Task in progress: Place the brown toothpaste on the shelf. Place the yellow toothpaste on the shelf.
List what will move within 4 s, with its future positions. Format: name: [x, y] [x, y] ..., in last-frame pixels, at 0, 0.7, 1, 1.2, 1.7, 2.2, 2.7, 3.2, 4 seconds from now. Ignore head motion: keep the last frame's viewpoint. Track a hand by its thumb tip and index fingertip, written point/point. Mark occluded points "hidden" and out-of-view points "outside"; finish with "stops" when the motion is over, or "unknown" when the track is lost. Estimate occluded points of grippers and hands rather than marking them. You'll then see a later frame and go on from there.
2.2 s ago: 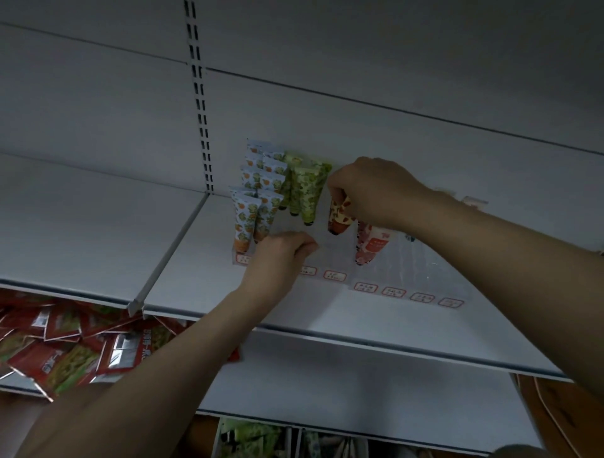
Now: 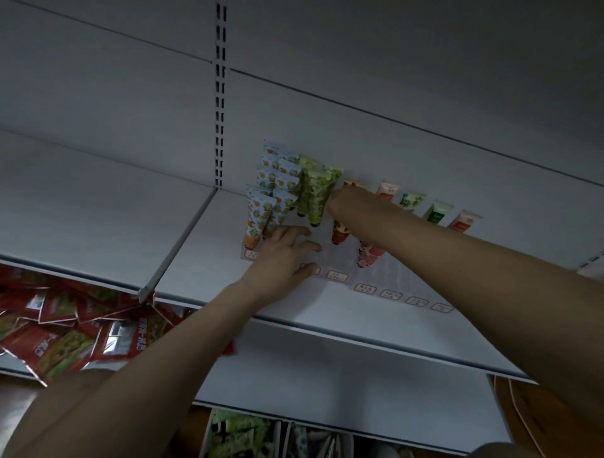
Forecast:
brown patterned tube: [341, 227] [340, 231] [340, 232] [340, 231] [355, 221] stops
left hand: [315, 264]/[313, 252] [318, 263]/[314, 251] [318, 262]/[314, 250] [318, 262]/[315, 250] [306, 270]/[292, 283] outside/[261, 436] outside outside [245, 450]/[234, 441]
right hand: [347, 214]/[349, 226] [343, 221]/[341, 217] [344, 227]/[344, 225] [339, 229]/[339, 218] [319, 255]/[317, 272] [325, 443]/[327, 457] outside outside/[274, 441] [282, 455]/[277, 445]

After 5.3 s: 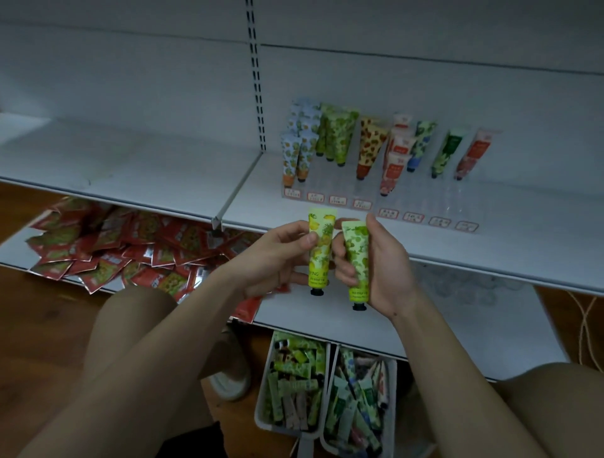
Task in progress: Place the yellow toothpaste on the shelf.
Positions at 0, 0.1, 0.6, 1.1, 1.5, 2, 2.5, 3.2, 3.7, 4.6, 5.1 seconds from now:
yellow patterned tube: [320, 250] [319, 247] [326, 225] [321, 195] [326, 190] [341, 183] [327, 127] [327, 130] stops
light green patterned tube: [357, 263] [357, 262] [387, 239] [353, 193] [352, 179] [382, 156] [337, 100] [333, 101] [323, 110] [341, 90] [359, 90]
left hand: [319, 238]/[328, 234] [319, 235]/[327, 231] [325, 209]/[333, 209] [318, 175]/[326, 179] [319, 166]/[328, 171] [334, 162]/[341, 165] [326, 177]/[322, 155] [322, 198]/[326, 176] [321, 193]/[323, 169] [321, 188]/[324, 168] [337, 175]/[335, 151]
right hand: [363, 213]/[332, 230] [360, 211]/[333, 236] [375, 212]/[362, 219] [352, 173]/[342, 174] [353, 157]/[340, 160] [343, 148]/[348, 146] [335, 110]/[340, 108] [336, 112]/[336, 110] [332, 118]/[331, 117] [326, 103]/[336, 100] [351, 63]/[353, 72]

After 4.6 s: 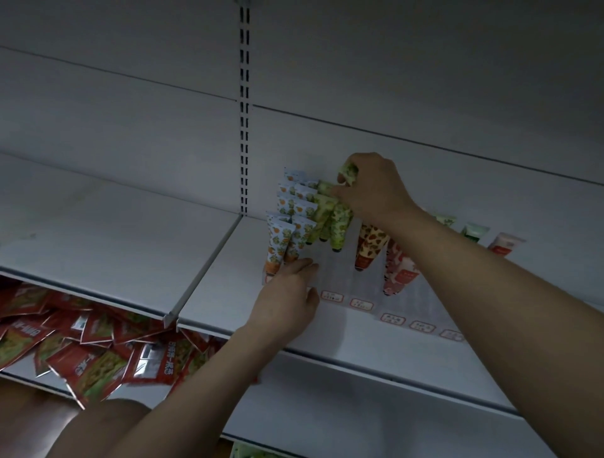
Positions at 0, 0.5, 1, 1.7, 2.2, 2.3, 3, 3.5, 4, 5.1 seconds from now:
light green patterned tube: [347, 174] [372, 182] [373, 193] [359, 214] stops
left hand: [313, 284]/[318, 256] [335, 272]/[333, 240] [339, 254]/[331, 233] [345, 233]/[331, 232] [343, 238]/[331, 232] stops
right hand: [328, 186]/[340, 184] [364, 151]/[366, 161] [372, 167]/[376, 164] [359, 197]/[361, 194] [363, 201]/[365, 201] [363, 200]/[364, 199] [374, 199]/[364, 201] [367, 194]/[365, 187] [360, 200]/[370, 184] [358, 199]/[363, 193]

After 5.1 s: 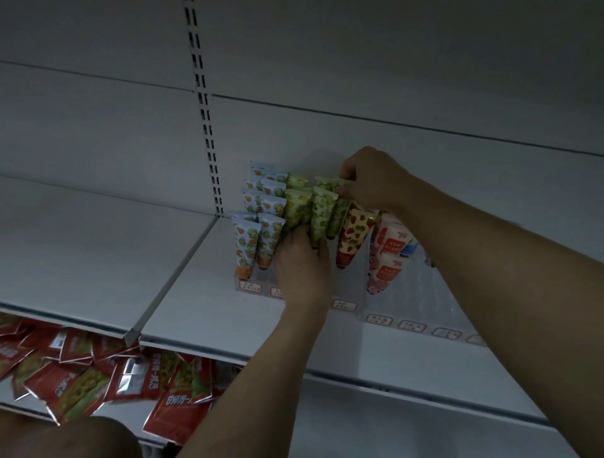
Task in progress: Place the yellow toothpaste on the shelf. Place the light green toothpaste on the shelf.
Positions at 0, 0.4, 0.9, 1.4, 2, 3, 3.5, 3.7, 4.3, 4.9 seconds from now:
light green patterned tube: hidden hidden hidden hidden hidden outside outside outside outside [305, 279]
light green patterned tube: hidden hidden hidden hidden outside outside outside outside [348, 444] [348, 243]
left hand: [319, 236]/[312, 230] [317, 245]/[312, 231] [310, 347]/[302, 348] outside outside outside [249, 433]/[284, 419] [264, 429]/[307, 417] [256, 374]/[275, 374] [314, 259]/[300, 256]
right hand: [334, 190]/[341, 184] [350, 160]/[356, 160] [339, 263]/[343, 289] outside outside outside [370, 430]/outside [371, 418]/outside [346, 392]/[316, 384] [340, 221]/[344, 231]

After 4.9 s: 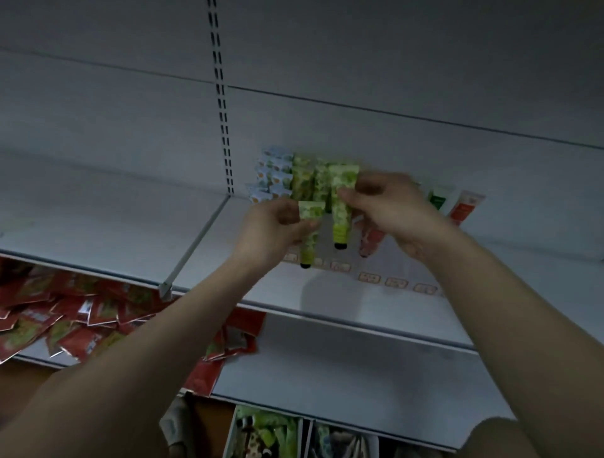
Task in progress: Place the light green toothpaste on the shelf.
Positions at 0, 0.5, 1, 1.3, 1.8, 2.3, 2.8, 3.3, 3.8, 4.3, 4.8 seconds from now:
light green patterned tube: [310, 232] [317, 200] stops
light green patterned tube: [343, 204] [351, 181] [317, 264] [314, 264] [314, 266] [314, 266] [321, 268] [340, 245] [368, 145] [347, 169] [338, 189]
left hand: [316, 220]/[304, 219] [316, 196]/[316, 193] [320, 197]/[312, 194] [319, 215]/[314, 212] [313, 217]/[306, 214] [314, 217]/[307, 210] [311, 224]/[310, 205] [307, 267]/[314, 243] [331, 258]/[332, 222] [311, 267]/[324, 248] [309, 257]/[325, 239]
right hand: [337, 186]/[340, 195] [352, 161]/[360, 176] [316, 268]/[319, 264] [313, 267]/[318, 267] [314, 269]/[318, 266] [314, 270]/[316, 264] [317, 271]/[314, 255] [340, 236]/[340, 230] [365, 137]/[367, 126] [357, 155]/[361, 155] [340, 178]/[342, 168]

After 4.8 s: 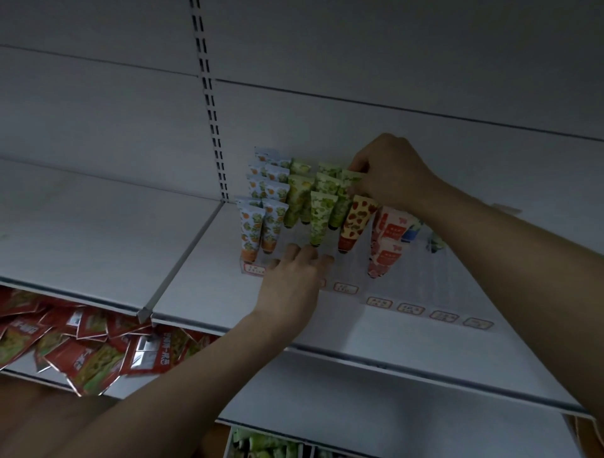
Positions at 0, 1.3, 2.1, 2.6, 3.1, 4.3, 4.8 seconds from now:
left hand: [309, 278]/[328, 257] [306, 279]/[327, 258] [299, 322]/[294, 320] [259, 454]/outside outside outside outside
right hand: [345, 188]/[348, 176] [351, 190]/[356, 180] [329, 236]/[342, 270] [296, 457]/outside outside outside outside

